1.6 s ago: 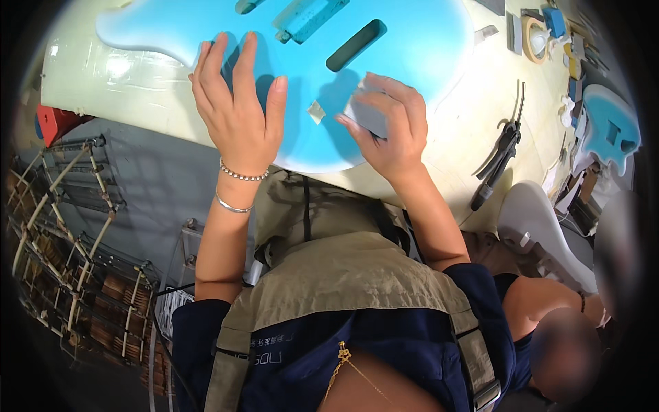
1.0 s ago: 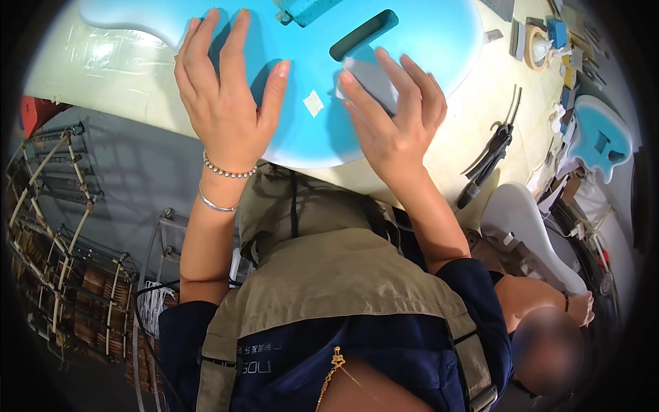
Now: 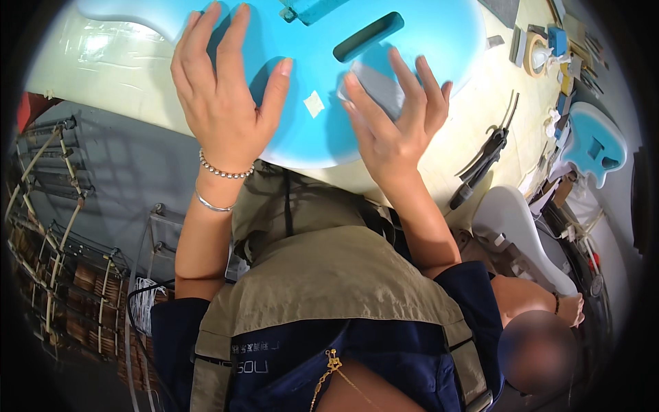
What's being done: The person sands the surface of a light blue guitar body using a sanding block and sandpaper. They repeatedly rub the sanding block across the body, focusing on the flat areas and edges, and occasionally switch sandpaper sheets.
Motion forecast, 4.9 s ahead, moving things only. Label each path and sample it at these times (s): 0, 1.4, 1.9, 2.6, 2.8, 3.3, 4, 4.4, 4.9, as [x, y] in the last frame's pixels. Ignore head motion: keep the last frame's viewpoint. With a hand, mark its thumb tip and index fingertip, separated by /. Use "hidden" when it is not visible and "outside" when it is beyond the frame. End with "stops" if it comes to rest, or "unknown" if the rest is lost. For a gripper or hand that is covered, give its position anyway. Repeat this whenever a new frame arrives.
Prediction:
folded gray sandpaper with yellow backing: [375, 89] [376, 86] [365, 87] [515, 90] [506, 109] hidden hidden [507, 102] [507, 102]
long gray sanding block: hidden hidden hidden hidden hidden outside [481, 74] [386, 95] [371, 76]
right hand: [349, 103]/[344, 83] [353, 101]/[343, 82] [342, 104]/[332, 84] [541, 100]/[531, 84] [526, 114]/[526, 110] outside [486, 60]/[478, 53] [370, 106]/[383, 74] [357, 94]/[354, 63]

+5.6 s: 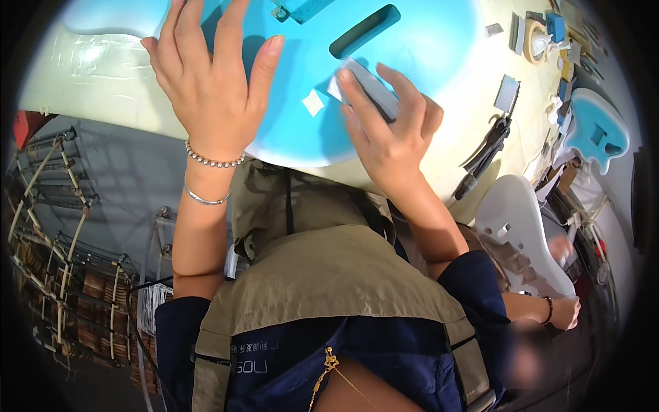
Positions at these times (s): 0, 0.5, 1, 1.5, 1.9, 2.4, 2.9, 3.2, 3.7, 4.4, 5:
long gray sanding block: [369, 92] [360, 77] [375, 82] [364, 101] [361, 93] [365, 100] [362, 86] [365, 88] [386, 64] [360, 81] hidden
right hand: [350, 109]/[346, 77] [346, 95]/[335, 63] [356, 100]/[353, 68] [346, 113]/[340, 88] [342, 106]/[333, 80] [348, 115]/[344, 88] [344, 102]/[334, 78] [347, 103]/[337, 75] [372, 80]/[368, 52] [348, 99]/[335, 75] [402, 26]/outside

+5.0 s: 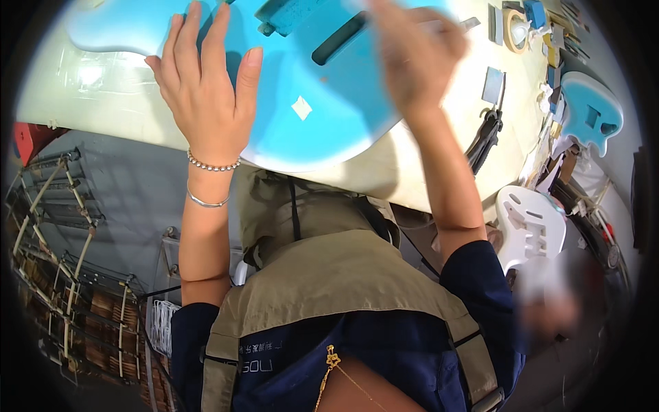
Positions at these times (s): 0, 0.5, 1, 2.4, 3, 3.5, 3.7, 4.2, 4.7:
light blue guitar body: [288, 49] [288, 49] [288, 49] [288, 49] [321, 27] [366, 68] [365, 62] [347, 45] [343, 43]
black air blow gun: [487, 134] [485, 128] [442, 160] [475, 172] [475, 172] [475, 172] [475, 172] [475, 172] hidden
left hand: [262, 48]/[243, 6] [314, 119]/[322, 79] [340, 107]/[297, 34] [118, 2]/[88, 8] unknown
right hand: [381, 29]/[373, 4] [469, 126]/[497, 142] [428, 178]/[476, 143] [288, 101]/[319, 56] [387, 128]/[399, 112] [356, 100]/[399, 97] [323, 70]/[404, 74] [339, 55]/[411, 54] [339, 54]/[412, 47]

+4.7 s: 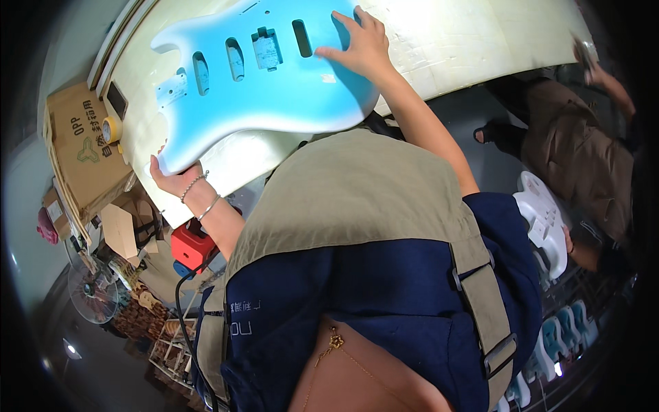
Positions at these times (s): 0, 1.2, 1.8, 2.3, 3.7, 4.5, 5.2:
light blue guitar body: [268, 64] [266, 65] [267, 64] [267, 64] [268, 66] [286, 68] [291, 79]
left hand: [151, 156]/[159, 150] [151, 158]/[159, 153] [155, 159]/[163, 154] [165, 157]/[174, 148] [164, 159]/[172, 152] [212, 143]/[211, 151] [321, 104]/[313, 79]
right hand: [312, 58]/[334, 12] [310, 90]/[318, 57] [320, 81]/[318, 59] [329, 94]/[325, 65] [333, 88]/[321, 61] [393, 47]/[398, 30] outside

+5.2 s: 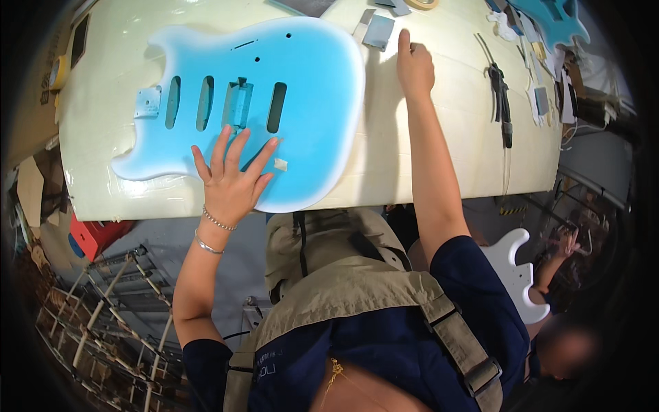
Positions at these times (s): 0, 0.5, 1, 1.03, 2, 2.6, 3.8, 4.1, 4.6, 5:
folded gray sandpaper with yellow backing: [378, 32] [385, 71] [301, 191] [301, 190] [304, 176] [299, 135] [330, 121] [302, 129] [306, 125] [299, 128]
left hand: [270, 171]/[275, 143] [283, 169]/[271, 139] [300, 203]/[288, 176] [300, 202]/[288, 174] [289, 188]/[280, 169] [292, 170]/[284, 146] [285, 165]/[277, 139] stops
right hand: [396, 34]/[403, 49] [377, 71]/[392, 68] [305, 226]/[306, 177] [304, 226]/[305, 176] [315, 168]/[316, 140] [306, 137]/[316, 126] [328, 124]/[338, 122] [310, 127]/[322, 124] [316, 121]/[327, 117] [309, 126]/[320, 121]

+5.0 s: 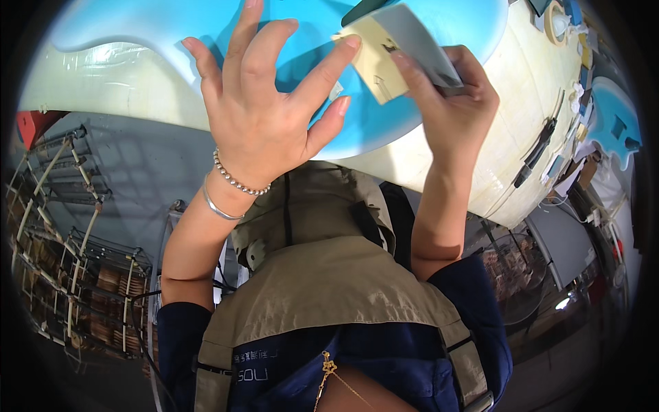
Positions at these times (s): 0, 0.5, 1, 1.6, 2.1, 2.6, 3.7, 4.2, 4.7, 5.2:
folded gray sandpaper with yellow backing: [396, 51] [406, 65] [414, 74] [382, 67] [374, 54] [388, 58] [420, 70] [385, 55] [371, 54] [397, 63]
left hand: [337, 92]/[347, 45] [331, 89]/[342, 45] [332, 87]/[342, 47] [335, 93]/[345, 49] [343, 94]/[344, 48] [351, 99]/[347, 48] [366, 119]/[346, 38] [373, 136]/[350, 45] [370, 133]/[347, 46] [367, 120]/[345, 45]
right hand: [401, 57]/[418, 59] [411, 68]/[426, 78] [415, 74]/[429, 91] [394, 74]/[411, 87] [383, 58]/[404, 73] [395, 65]/[414, 80] [418, 66]/[434, 81] [397, 65]/[416, 79] [379, 62]/[400, 72] [400, 64]/[414, 78]

